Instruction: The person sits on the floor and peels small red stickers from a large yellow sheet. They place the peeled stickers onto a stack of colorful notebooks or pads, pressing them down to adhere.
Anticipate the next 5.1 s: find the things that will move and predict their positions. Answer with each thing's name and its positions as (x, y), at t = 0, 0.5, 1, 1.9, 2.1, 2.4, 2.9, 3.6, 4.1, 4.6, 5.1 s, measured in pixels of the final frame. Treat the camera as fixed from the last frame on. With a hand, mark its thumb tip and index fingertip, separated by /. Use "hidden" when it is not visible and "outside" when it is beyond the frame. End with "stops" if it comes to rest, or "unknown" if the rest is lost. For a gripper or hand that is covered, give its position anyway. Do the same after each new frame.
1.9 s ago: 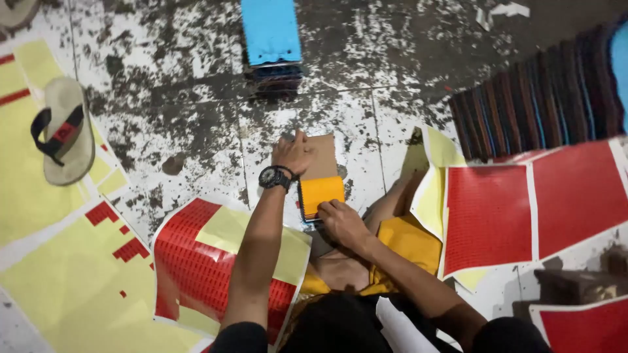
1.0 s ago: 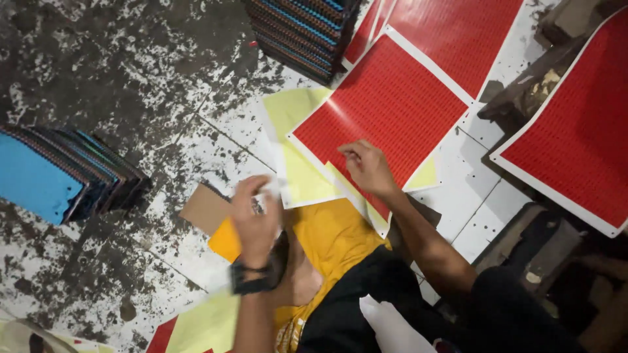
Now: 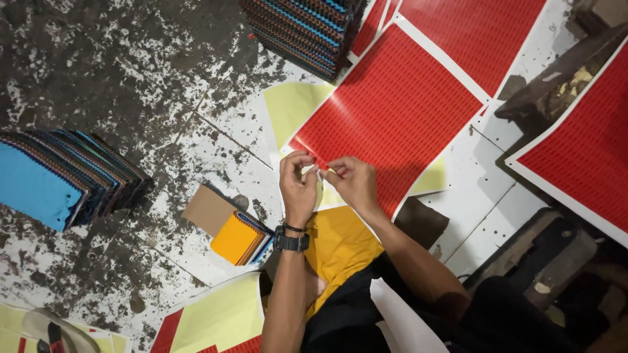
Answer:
left hand: (312, 170)/(309, 160) (315, 164)/(312, 159) (321, 169)/(303, 148) (309, 175)/(288, 147) (315, 171)/(289, 143) (308, 168)/(283, 143) (305, 170)/(286, 141) (297, 157)/(278, 136) (274, 151)/(268, 132) (264, 159)/(263, 140) (266, 160)/(270, 139)
right hand: (321, 175)/(328, 165) (321, 174)/(328, 155) (325, 179)/(323, 160) (321, 177)/(322, 166) (322, 177)/(321, 159) (318, 166)/(320, 156) (314, 164)/(316, 157) (310, 163)/(317, 154) (303, 171)/(309, 165) (304, 163)/(311, 153) (309, 164)/(314, 160)

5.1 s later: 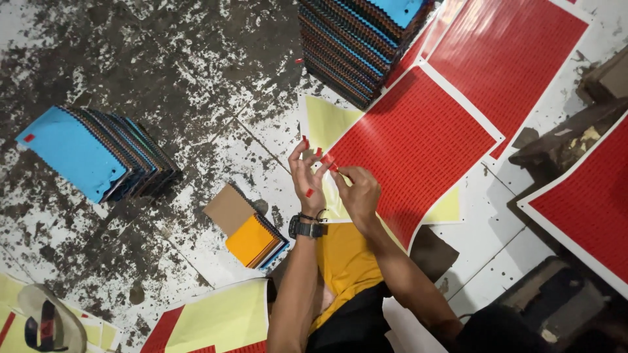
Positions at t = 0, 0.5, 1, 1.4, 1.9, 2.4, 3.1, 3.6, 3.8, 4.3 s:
left hand: (300, 162)/(305, 144) (273, 172)/(272, 163) (200, 242)/(225, 242) (198, 240)/(223, 238) (213, 227)/(211, 219) (218, 217)/(210, 212) (216, 230)/(198, 214) (215, 225)/(207, 207) (215, 229)/(205, 213) (215, 227)/(210, 220)
right hand: (334, 174)/(339, 171) (291, 209)/(314, 185) (224, 247)/(222, 245) (221, 240)/(221, 238) (218, 212)/(223, 212) (221, 211)/(224, 213) (226, 211)/(227, 211) (221, 211)/(222, 209) (224, 209)/(223, 206) (226, 208)/(216, 203)

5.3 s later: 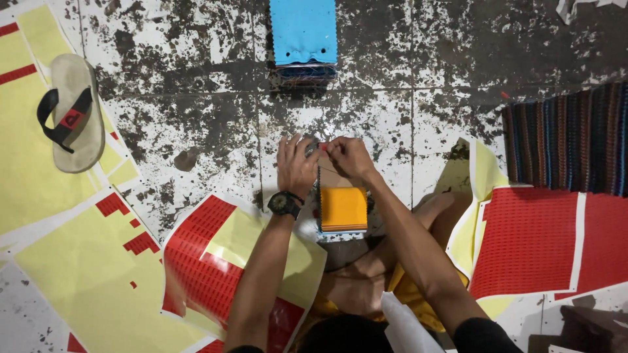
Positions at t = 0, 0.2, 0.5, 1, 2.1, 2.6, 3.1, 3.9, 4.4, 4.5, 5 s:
left hand: (314, 155)/(318, 154) (317, 153)/(320, 149) (317, 162)/(321, 151) (309, 159)/(313, 140) (313, 162)/(321, 155) (312, 165)/(317, 151) (307, 157)/(311, 141) (308, 161)/(316, 155) (317, 157)/(325, 153) (314, 162)/(324, 154) (319, 146)/(320, 140)
right hand: (329, 151)/(326, 155) (327, 150)/(327, 151) (331, 150)/(332, 147) (331, 170)/(326, 162) (331, 157)/(331, 157) (338, 154)/(338, 156) (336, 180)/(334, 170) (334, 157)/(334, 157) (335, 155)/(334, 144) (334, 149)/(334, 147) (334, 171)/(329, 168)

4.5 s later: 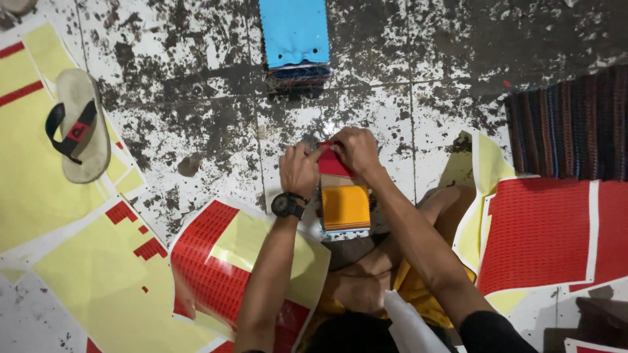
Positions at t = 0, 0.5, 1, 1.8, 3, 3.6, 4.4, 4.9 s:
left hand: (313, 160)/(323, 151) (317, 143)/(319, 137) (305, 145)/(304, 142) (318, 155)/(324, 145) (301, 147)/(307, 139) (316, 157)/(324, 148) (323, 144)/(327, 136) (319, 140)/(324, 135)
right hand: (333, 145)/(333, 144) (333, 167)/(328, 165) (331, 151)/(328, 149) (334, 145)/(329, 139) (334, 154)/(330, 153) (336, 152)/(340, 139) (340, 183)/(327, 150) (340, 164)/(341, 153)

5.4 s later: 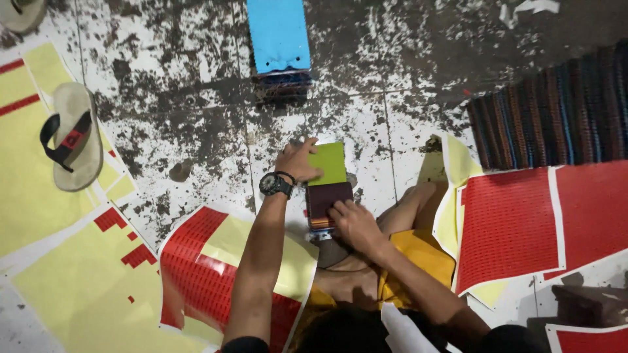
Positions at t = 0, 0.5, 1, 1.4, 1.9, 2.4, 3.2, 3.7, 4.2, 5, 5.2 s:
small red sticker: hidden hidden hidden hidden hidden hidden (443, 185) (437, 182) (446, 171) (370, 181) (349, 172)
small red sticker: hidden hidden hidden hidden hidden hidden hidden (438, 197) (448, 192) (365, 202) (344, 196)
left hand: (321, 172)/(317, 143) (335, 180)/(338, 147) (462, 214)/(467, 204) (462, 212)/(455, 198) (449, 206)/(448, 194) (446, 208)/(441, 180) (443, 207)/(435, 173) (437, 203)/(434, 176) (450, 209)/(444, 173) (369, 224)/(377, 192) (350, 215)/(360, 185)
right hand: (337, 221)/(330, 215) (401, 238)/(406, 223) (446, 211)/(454, 203) (441, 210)/(448, 203) (441, 202)/(449, 198) (451, 200)/(457, 193) (448, 197)/(456, 189) (443, 195)/(448, 193) (445, 218)/(448, 200) (387, 201)/(389, 198) (366, 193)/(368, 193)

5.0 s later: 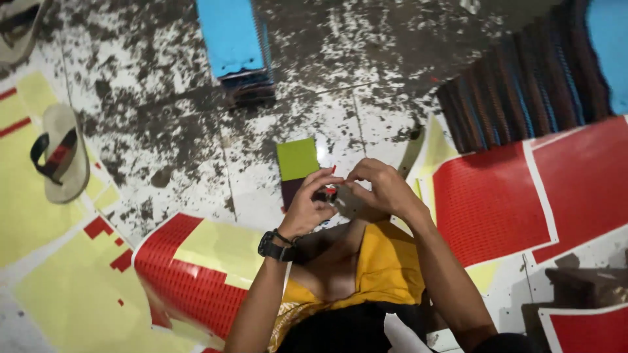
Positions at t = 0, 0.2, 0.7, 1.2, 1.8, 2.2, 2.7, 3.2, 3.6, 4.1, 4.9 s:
small red sticker: (334, 169) (316, 163) (282, 151) (289, 153) hidden hidden hidden hidden hidden hidden hidden
small red sticker: (331, 190) (312, 186) hidden hidden hidden hidden (286, 153) hidden hidden hidden hidden
left hand: (337, 211)/(342, 179) (319, 204)/(326, 174) (276, 159)/(266, 145) (282, 154)/(265, 137) (264, 157)/(256, 136) (274, 164)/(274, 138) (264, 165)/(274, 156) (277, 154)/(282, 153) (278, 162)/(282, 151) (272, 158)/(269, 133) (275, 159)/(282, 155)
right hand: (349, 186)/(350, 183) (332, 181)/(334, 181) (289, 153)/(288, 156) (291, 158)/(288, 158) (291, 155)/(293, 155) (286, 155)/(283, 152) (290, 153)/(290, 155) (295, 155)/(297, 144) (290, 151)/(292, 153) (286, 162)/(285, 160) (292, 157)/(293, 158)

